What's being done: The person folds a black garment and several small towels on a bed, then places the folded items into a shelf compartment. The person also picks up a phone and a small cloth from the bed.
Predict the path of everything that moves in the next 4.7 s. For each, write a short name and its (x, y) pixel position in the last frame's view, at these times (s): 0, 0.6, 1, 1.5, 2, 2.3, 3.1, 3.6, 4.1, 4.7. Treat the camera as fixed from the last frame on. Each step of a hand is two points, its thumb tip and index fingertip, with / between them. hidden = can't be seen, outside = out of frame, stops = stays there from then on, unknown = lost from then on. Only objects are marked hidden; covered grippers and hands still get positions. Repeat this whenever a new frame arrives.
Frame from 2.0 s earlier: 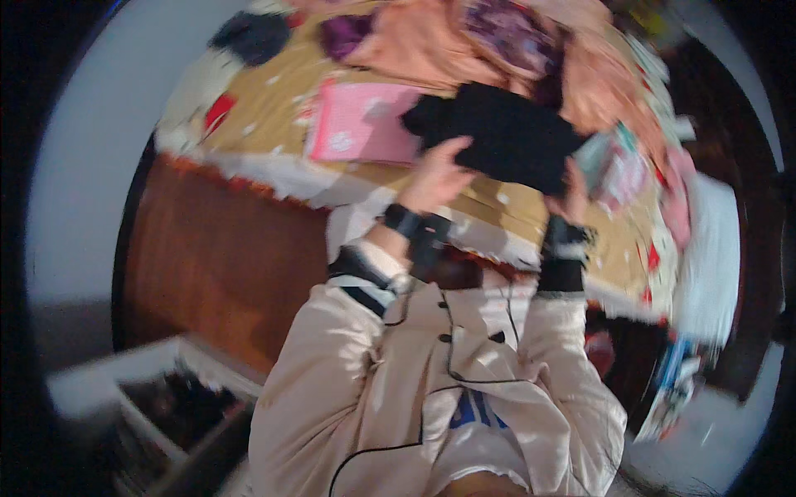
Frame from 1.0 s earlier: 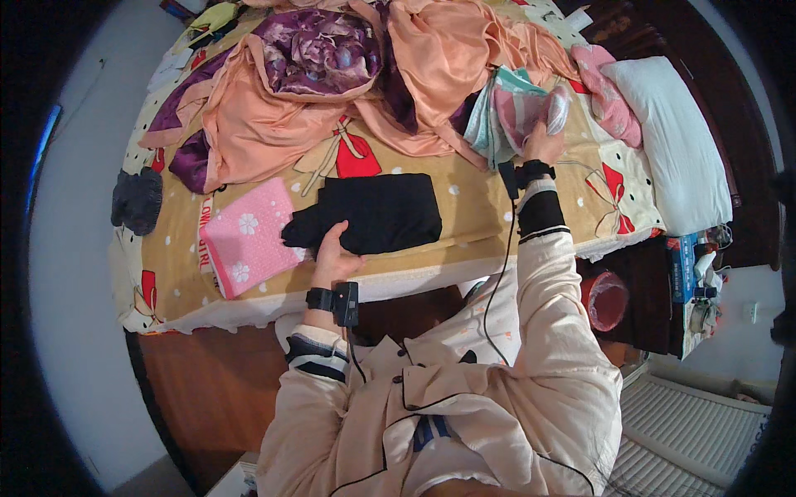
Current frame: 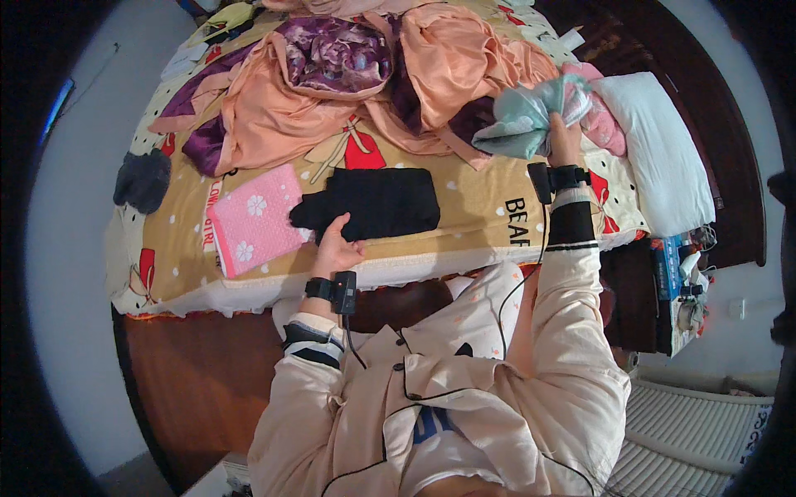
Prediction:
pink and white striped towel: (580, 93) (389, 184) (389, 179) (396, 192) (392, 205) (389, 205) (391, 226) (387, 225) (366, 243) (360, 238)
mint green patterned towel: (529, 118) (341, 201) (368, 215) (422, 249) stops
left hand: (346, 214)/(358, 225) (346, 230)/(359, 238) (360, 224)/(371, 229) (387, 228)/(389, 230) (372, 233)/(377, 231) (366, 232)/(367, 232) (377, 225)/(382, 214) (352, 220)/(367, 202) (334, 234)/(351, 206) (331, 244)/(342, 210)
right hand: (549, 116)/(554, 105) (409, 217)/(411, 190) (405, 181)/(407, 185) (436, 183)/(424, 198) (406, 237)/(424, 198) (430, 196)/(417, 202) (411, 210)/(409, 197) (409, 223)/(410, 186) (406, 254)/(394, 233) (412, 246)/(403, 208)

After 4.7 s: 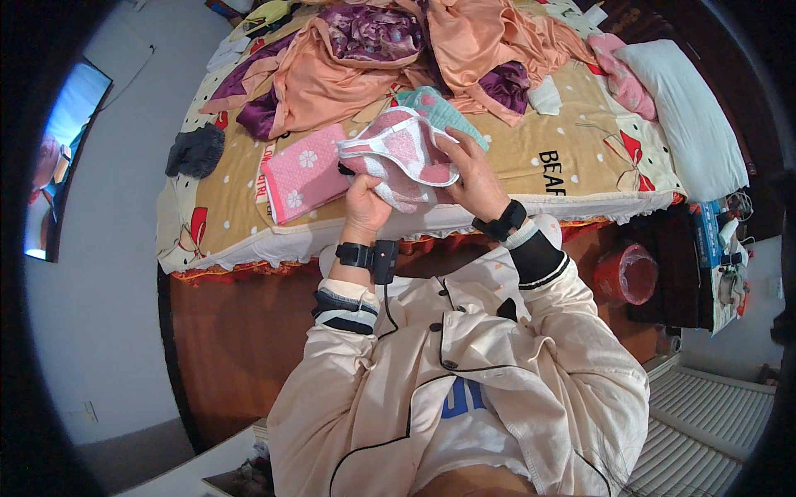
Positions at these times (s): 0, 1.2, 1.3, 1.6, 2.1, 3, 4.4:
pink and white striped towel: (398, 159) (413, 166) (412, 166) (422, 201) (413, 208) (433, 209) (418, 211)
left hand: (374, 177)/(385, 151) (382, 198)/(406, 179) (382, 201)/(407, 182) (385, 182)/(397, 166) (351, 156)/(392, 146) (399, 207)/(409, 190) (414, 190)/(411, 176)
right hand: (447, 177)/(436, 138) (437, 206)/(423, 205) (436, 205)/(422, 209) (451, 175)/(438, 164) (442, 185)/(434, 142) (490, 132)/(456, 141) (430, 218)/(424, 192)

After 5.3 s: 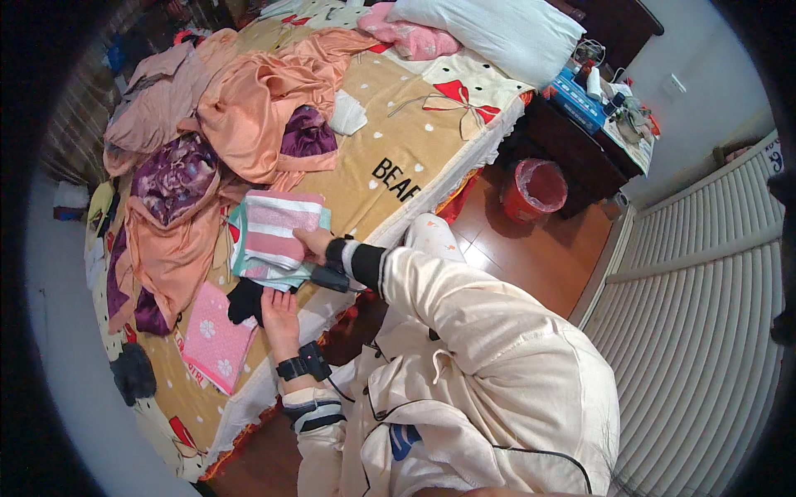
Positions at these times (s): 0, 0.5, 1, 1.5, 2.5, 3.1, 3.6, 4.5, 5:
black folded garment: (247, 299) (247, 299) (247, 299) (247, 299) (247, 299) (247, 299) (272, 270) (205, 340) (201, 336)
pink and white striped towel: (281, 232) (278, 224) (277, 223) (268, 232) (212, 258) (215, 335) (219, 332) (230, 361) hidden
mint green patterned towel: (246, 257) (276, 278) (272, 278) (263, 288) (196, 375) (210, 384) (221, 378) (200, 407) (174, 342)
pink towel with white flowers: (218, 335) (218, 335) (218, 335) (218, 335) (218, 335) (218, 335) (218, 335) (209, 311) (205, 297)
left hand: (262, 289)/(271, 282) (276, 282)/(281, 277) (278, 275)/(287, 269) (262, 278)/(280, 262) (214, 323)/(217, 308) (221, 368)/(224, 352) (231, 355)/(235, 343) (219, 384)/(231, 352) (244, 342)/(223, 346)
right hand: (292, 233)/(291, 235) (312, 213)/(322, 221) (304, 208)/(326, 199) (287, 236)/(290, 219) (216, 235)/(215, 243) (235, 275)/(238, 265) (290, 223)/(295, 230) (221, 298)/(224, 283) (215, 311)/(214, 310)

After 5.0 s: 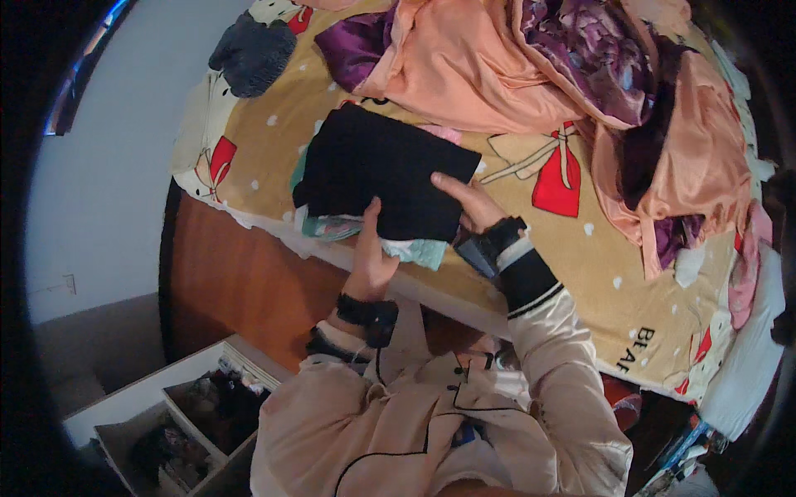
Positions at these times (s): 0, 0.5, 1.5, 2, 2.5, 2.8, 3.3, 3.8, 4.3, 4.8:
black folded garment: (388, 173) (379, 175) (72, 347) (120, 398) (154, 421) (163, 430) (181, 406) (178, 400) (176, 394) (187, 402)
pink and white striped towel: hidden hidden hidden (150, 408) (173, 414) (175, 414) hidden hidden hidden hidden
mint green patterned towel: (392, 244) (310, 166) (92, 360) (140, 401) (170, 420) (172, 420) (206, 410) (216, 400) (190, 392) (198, 390)
pink towel with white flowers: (440, 134) (449, 160) (114, 264) (138, 328) (179, 356) hidden hidden hidden hidden hidden
left hand: (411, 234)/(386, 197) (407, 234)/(394, 202) (100, 369)/(103, 336) (162, 410)/(162, 389) (190, 430)/(189, 423) (196, 432)/(195, 425) (179, 390)/(185, 392) (204, 376)/(210, 382) (188, 399)/(201, 386) (194, 415)/(192, 411)
right hand: (437, 177)/(431, 161) (433, 190)/(435, 181) (64, 327)/(69, 310) (98, 383)/(101, 375) (140, 410)/(146, 401) (150, 418)/(156, 417) (182, 386)/(173, 377) (180, 393)/(175, 387) (176, 379)/(173, 370) (185, 389)/(182, 384)

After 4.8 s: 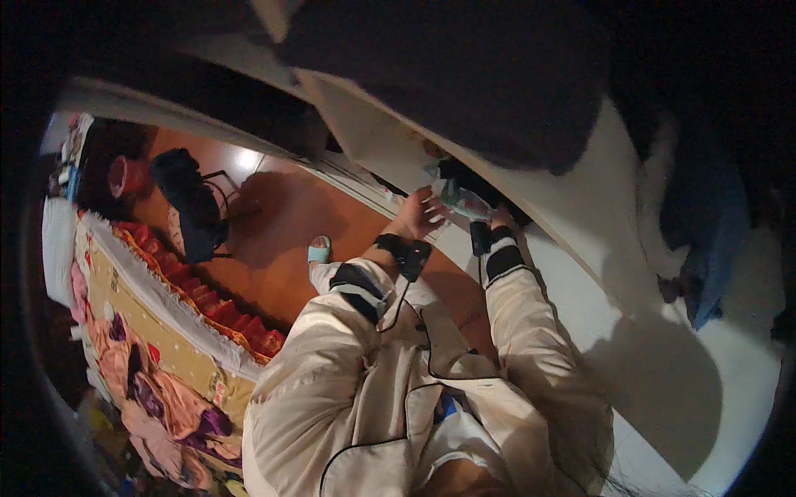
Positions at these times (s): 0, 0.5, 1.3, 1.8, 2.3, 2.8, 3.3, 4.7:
black folded garment: (479, 188) (482, 171) (461, 172) (461, 172) hidden hidden hidden hidden
small beige cloth: (420, 107) (420, 107) (433, 115) (511, 186) (510, 214) hidden hidden hidden
white louvered sliding wardrobe door: (174, 117) (174, 117) (174, 117) (174, 117) (122, 115) (116, 42) (134, 52) (83, 122)
left hand: (429, 188)/(436, 193) (429, 178)/(439, 183) (390, 171)/(394, 182) (390, 175)/(395, 182) (227, 137)/(243, 128) (239, 98)/(255, 89) (275, 118)/(305, 115) (131, 204)/(140, 200)
right hand: (491, 199)/(505, 201) (499, 180)/(486, 178) (477, 140)/(484, 130) (502, 182)/(521, 173) (405, 149)/(399, 156) (146, 120)/(147, 100) (219, 77)/(230, 54) (96, 148)/(97, 158)

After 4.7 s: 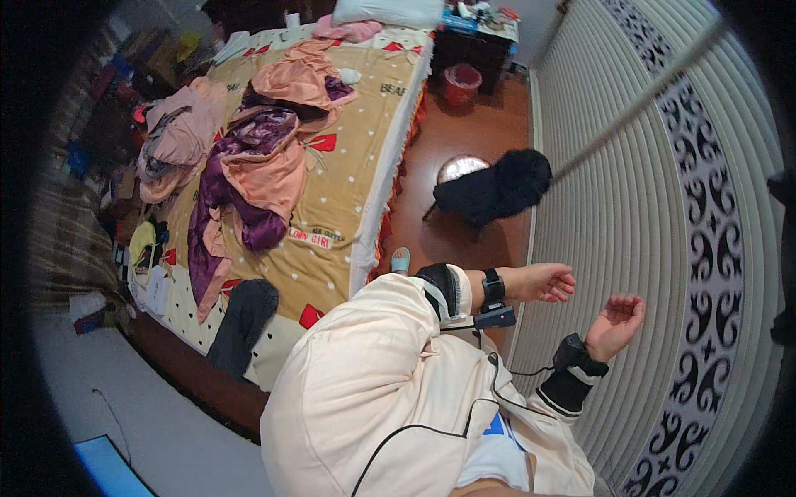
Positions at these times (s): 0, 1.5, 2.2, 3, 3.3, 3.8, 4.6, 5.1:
peach and purple satin robe: (298, 83) (298, 83) (293, 73) (296, 76) (307, 82) (313, 76) (306, 83) (303, 83)
left hand: (568, 269)/(571, 286) (317, 87)/(324, 89) (298, 89)/(301, 92) (292, 75)/(291, 82) (285, 72)/(275, 84) (312, 92)/(305, 101) (304, 93)/(305, 94) (304, 91)/(306, 92)
right hand: (640, 305)/(633, 299) (366, 23)/(365, 25) (323, 59)/(328, 63) (328, 82)/(329, 85) (373, 84)/(374, 88) (355, 56)/(359, 58) (284, 95)/(281, 91) (285, 97)/(280, 94)

